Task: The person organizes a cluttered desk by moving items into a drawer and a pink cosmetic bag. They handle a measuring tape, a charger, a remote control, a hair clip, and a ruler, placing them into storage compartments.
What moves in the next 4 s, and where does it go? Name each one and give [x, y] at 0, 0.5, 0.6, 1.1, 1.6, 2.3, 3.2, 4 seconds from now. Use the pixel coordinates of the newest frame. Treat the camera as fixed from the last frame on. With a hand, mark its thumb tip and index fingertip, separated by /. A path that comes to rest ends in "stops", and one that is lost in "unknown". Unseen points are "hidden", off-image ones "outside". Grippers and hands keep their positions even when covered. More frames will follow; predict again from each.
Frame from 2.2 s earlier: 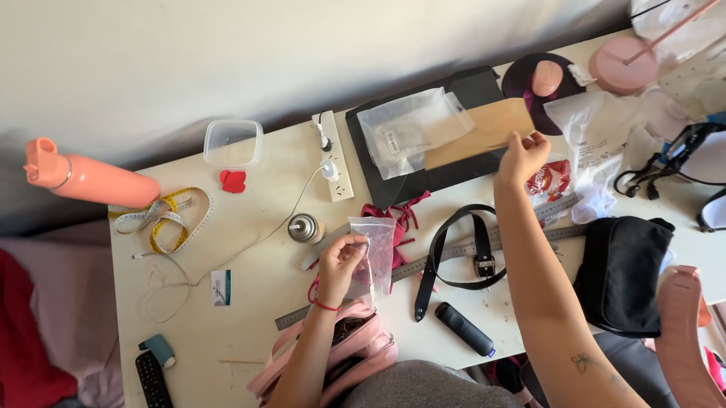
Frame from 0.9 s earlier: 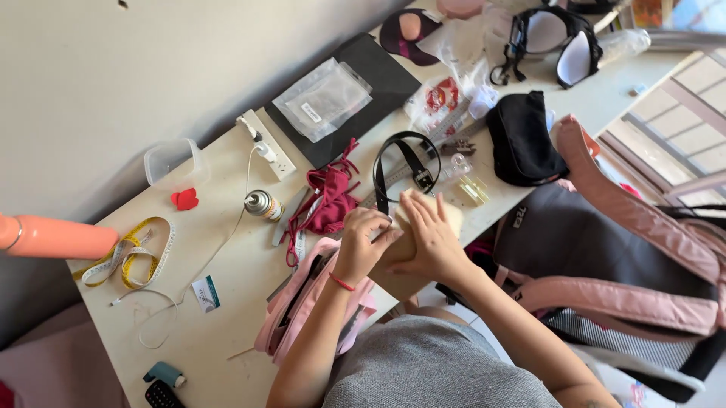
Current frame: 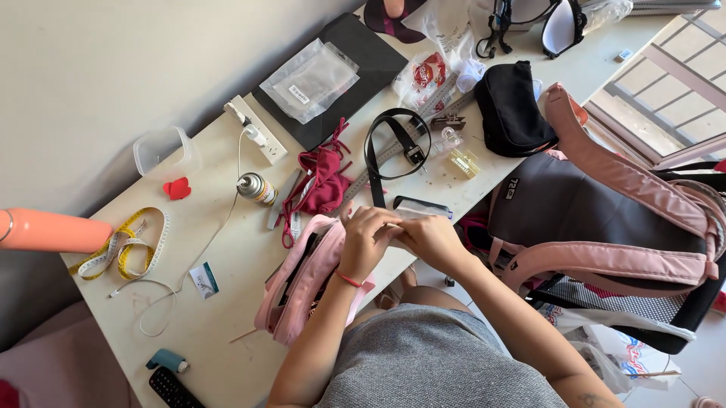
tan paper envelope: [399, 236] [405, 242] [417, 241] [488, 269] [649, 382] hidden hidden hidden
small clear zip bag: [420, 212] [405, 211] [415, 212] [479, 230] [539, 258] [536, 264] [448, 241] [310, 69]
left hand: [406, 230]/[400, 224] [391, 218]/[385, 223] [401, 218]/[395, 223] [478, 232]/[476, 235] [567, 251]/[571, 254] [558, 257]/[565, 248] [441, 237]/[429, 186] [269, 170]/[243, 153]
right hand: [393, 234]/[407, 238] [428, 230]/[423, 230] [439, 229]/[437, 226] [504, 264]/[499, 265] outside [651, 336]/[649, 331] [475, 211]/[475, 207] [323, 47]/[322, 50]

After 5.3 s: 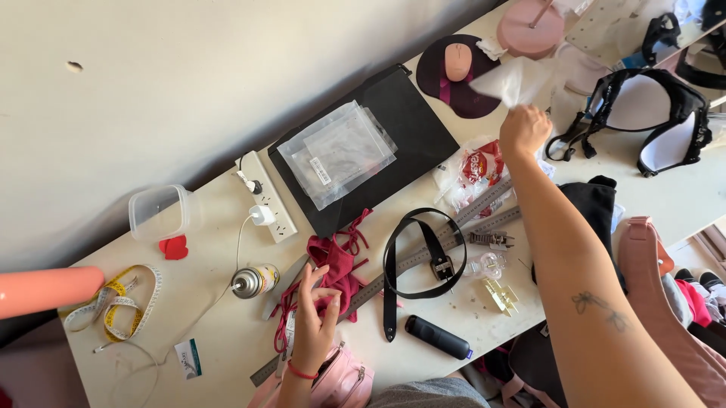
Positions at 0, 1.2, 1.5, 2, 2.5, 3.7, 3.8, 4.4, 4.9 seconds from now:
white plastic bag: [516, 84] [523, 160] stops
white vanity mirror with round base: [630, 51] [630, 51] [640, 42] [631, 40] [440, 102] outside outside [55, 269] [64, 269]
yellow and white measuring tape: [116, 306] [116, 306] [116, 306] [116, 306] [116, 306] [98, 316] [96, 314] [124, 331] [119, 361]
left hand: [334, 299]/[308, 266] [450, 272]/[446, 237] [415, 273]/[406, 243] [392, 291]/[383, 258] [318, 366]/[307, 331] [124, 317]/[99, 307] [127, 318]/[101, 311] [90, 384]/[86, 376] [52, 405]/[58, 401]
right hand: [518, 111]/[515, 122] [574, 92]/[613, 66] [635, 46]/[649, 22] [648, 33]/[672, 20] [458, 95]/[462, 68] outside outside [0, 285]/outside outside

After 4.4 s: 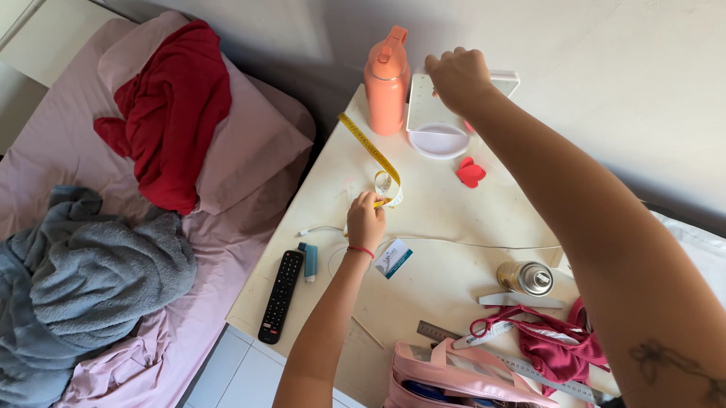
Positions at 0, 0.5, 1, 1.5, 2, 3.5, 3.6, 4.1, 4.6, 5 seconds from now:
yellow and white measuring tape: [385, 185] [381, 208] [381, 211] [434, 289] [473, 357] [441, 371] [441, 366] [472, 402] [466, 387] [461, 377]
left hand: [375, 209]/[381, 202] [383, 208]/[380, 207] [392, 206]/[389, 206] [446, 300]/[444, 295] outside outside outside outside outside outside
right hand: [438, 88]/[443, 75] [443, 88]/[447, 76] [433, 134]/[443, 109] [466, 316]/[471, 307] outside outside outside outside outside outside

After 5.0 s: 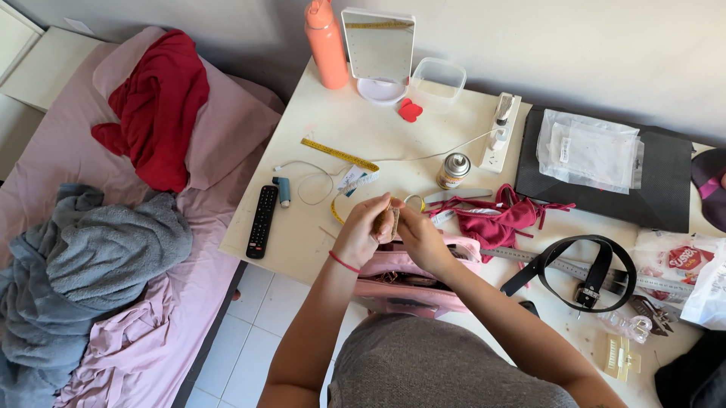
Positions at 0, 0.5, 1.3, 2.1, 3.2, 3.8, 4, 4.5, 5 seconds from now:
yellow and white measuring tape: [395, 213] [374, 196] [388, 207] [400, 235] [404, 217] [404, 195] [410, 192] [407, 208] [417, 210]
left hand: [389, 194]/[405, 202] [367, 182]/[384, 171] [397, 221]/[391, 214] [410, 232]/[398, 248] [411, 200]/[427, 216] [401, 179]/[411, 166] [417, 204]/[421, 171] [417, 228]/[407, 216] [420, 217]/[404, 242]
right hand: [398, 224]/[388, 219] [376, 230]/[365, 231] [422, 220]/[416, 229] [415, 221]/[403, 209] [419, 227]/[409, 214] [407, 227]/[399, 223] [416, 222]/[408, 224] [433, 217]/[430, 228] [428, 234]/[413, 208]

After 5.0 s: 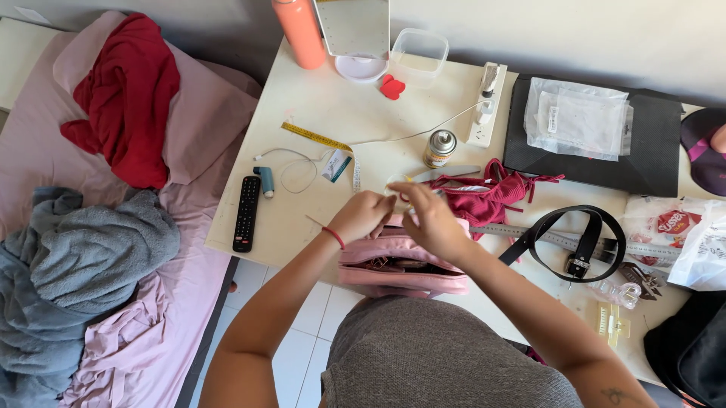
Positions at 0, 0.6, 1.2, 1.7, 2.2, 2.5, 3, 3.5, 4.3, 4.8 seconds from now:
yellow and white measuring tape: [396, 190] [391, 206] [385, 168] [359, 146] [349, 156] [398, 160] [394, 171] [396, 165] [416, 191] [396, 190]
left hand: [400, 198]/[386, 225] [388, 185]/[402, 197] [358, 153]/[375, 153] [242, 136]/[255, 128] [240, 139]/[255, 128] [394, 161]/[415, 164] [386, 149]/[410, 147] [395, 159]/[411, 141] [411, 194]/[409, 216] [395, 171]/[409, 191]
right hand: [409, 215]/[392, 189] [399, 199]/[387, 187] [409, 207]/[387, 193] [490, 182]/[472, 180] [515, 203]/[503, 176] [420, 186]/[430, 134] [398, 188]/[397, 206] [391, 198]/[392, 214] [428, 177]/[424, 161] [406, 201]/[397, 200]

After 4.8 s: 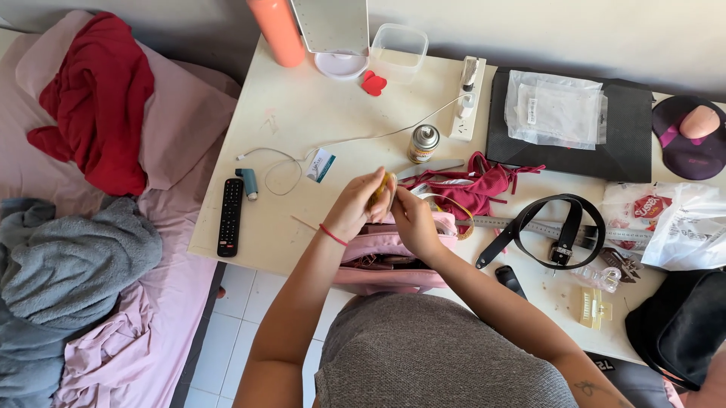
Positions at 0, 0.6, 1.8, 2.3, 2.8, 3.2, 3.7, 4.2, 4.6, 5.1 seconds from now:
yellow and white measuring tape: [382, 189] [375, 170] [382, 200] [376, 181] [395, 184] [388, 189] [399, 181] [382, 185] [370, 170] [385, 185]
left hand: [381, 170]/[395, 190] [383, 170]/[387, 150] [385, 180]/[396, 196] [375, 165]/[388, 158] [409, 194]/[402, 193] [396, 206]/[389, 201] [394, 185]/[389, 211] [374, 162]/[387, 183] [371, 159]/[385, 153] [401, 197]/[388, 201]
right hand: [393, 199]/[383, 199] [381, 206]/[376, 217] [396, 215]/[388, 178] [378, 212]/[372, 217] [399, 191]/[392, 199] [402, 215]/[402, 207] [407, 170]/[402, 169] [385, 206]/[377, 206] [375, 210]/[374, 223] [404, 182]/[405, 193]

